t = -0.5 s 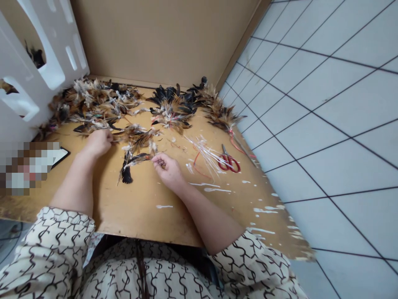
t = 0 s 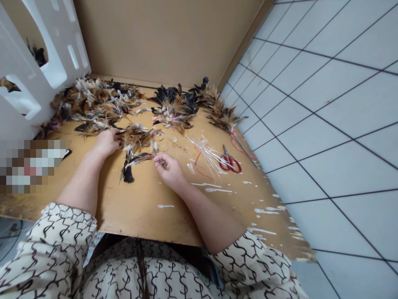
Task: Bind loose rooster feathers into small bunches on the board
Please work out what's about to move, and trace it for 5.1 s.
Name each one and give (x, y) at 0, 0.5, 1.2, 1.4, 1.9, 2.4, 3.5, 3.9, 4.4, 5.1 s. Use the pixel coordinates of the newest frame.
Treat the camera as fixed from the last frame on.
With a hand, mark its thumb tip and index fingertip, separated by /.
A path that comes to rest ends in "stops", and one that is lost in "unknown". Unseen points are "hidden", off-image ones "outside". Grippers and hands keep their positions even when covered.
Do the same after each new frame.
small black feather bunch: (128, 174) (128, 174) (128, 174) (119, 169) (112, 158) (105, 146) (108, 143) stops
small brown feather bunch: (139, 136) (139, 136) (139, 136) (143, 139) (146, 140) (146, 139) (149, 138) (144, 146) stops
left hand: (117, 141)/(120, 135) (127, 135)/(128, 135) (134, 149)/(130, 149) (131, 150)/(136, 147) (137, 160)/(138, 157) (126, 147)/(134, 145) (140, 142)/(144, 141) (149, 136)/(143, 144) (145, 142)/(142, 141) (150, 140)/(146, 140)
right hand: (155, 163)/(153, 162) (150, 169)/(143, 167) (153, 149)/(147, 149) (156, 144)/(150, 142) (159, 149)/(150, 148) (152, 147)/(151, 149) (158, 133)/(158, 136) (147, 145)/(143, 148) (151, 139)/(149, 138) (147, 137)/(150, 143)

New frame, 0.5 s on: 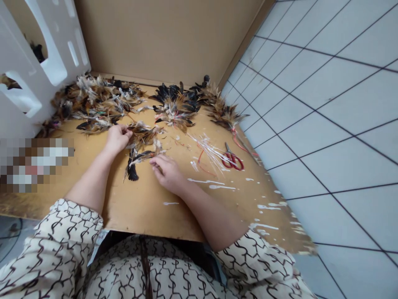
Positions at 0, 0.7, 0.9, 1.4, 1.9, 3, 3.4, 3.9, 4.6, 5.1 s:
small black feather bunch: (132, 171) (132, 171) (122, 167) (116, 156) (109, 144) (112, 141) stops
small brown feather bunch: (144, 135) (144, 135) (146, 137) (150, 138) (150, 137) (153, 136) (148, 144) stops
left hand: (130, 133)/(131, 134) (137, 147)/(134, 147) (134, 149)/(139, 146) (141, 158)/(142, 156) (129, 145)/(137, 144) (144, 141)/(147, 139) (153, 134)/(147, 143) (149, 140)/(146, 139) (154, 138)/(150, 138) (147, 141)/(148, 137)
right hand: (154, 167)/(147, 165) (156, 147)/(150, 147) (160, 142)/(153, 140) (162, 147)/(154, 146) (155, 145)/(154, 147) (162, 131)/(161, 134) (151, 143)/(146, 146) (155, 137)/(152, 136) (151, 135)/(154, 141) (152, 137)/(153, 137)

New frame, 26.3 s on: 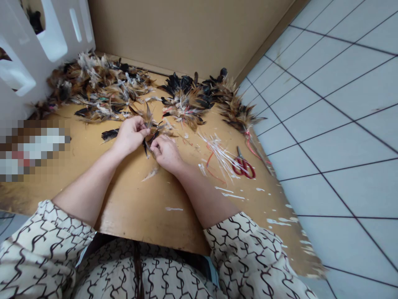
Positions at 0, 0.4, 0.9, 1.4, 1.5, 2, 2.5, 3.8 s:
small brown feather bunch: (150, 125) (151, 125) (153, 126) (154, 131) (154, 131) (155, 131) (149, 122) (151, 123)
left hand: (149, 131)/(144, 130) (149, 133)/(145, 132) (149, 134)/(145, 133) (152, 138)/(150, 137) (152, 138)/(149, 138) (149, 137)/(148, 137) (147, 130)/(143, 128) (148, 128)/(144, 127)
right hand: (153, 147)/(151, 150) (152, 146)/(150, 148) (154, 147)/(149, 149) (154, 144)/(156, 145) (153, 142)/(156, 144) (149, 141)/(155, 139) (147, 152)/(153, 150) (150, 150)/(154, 150)

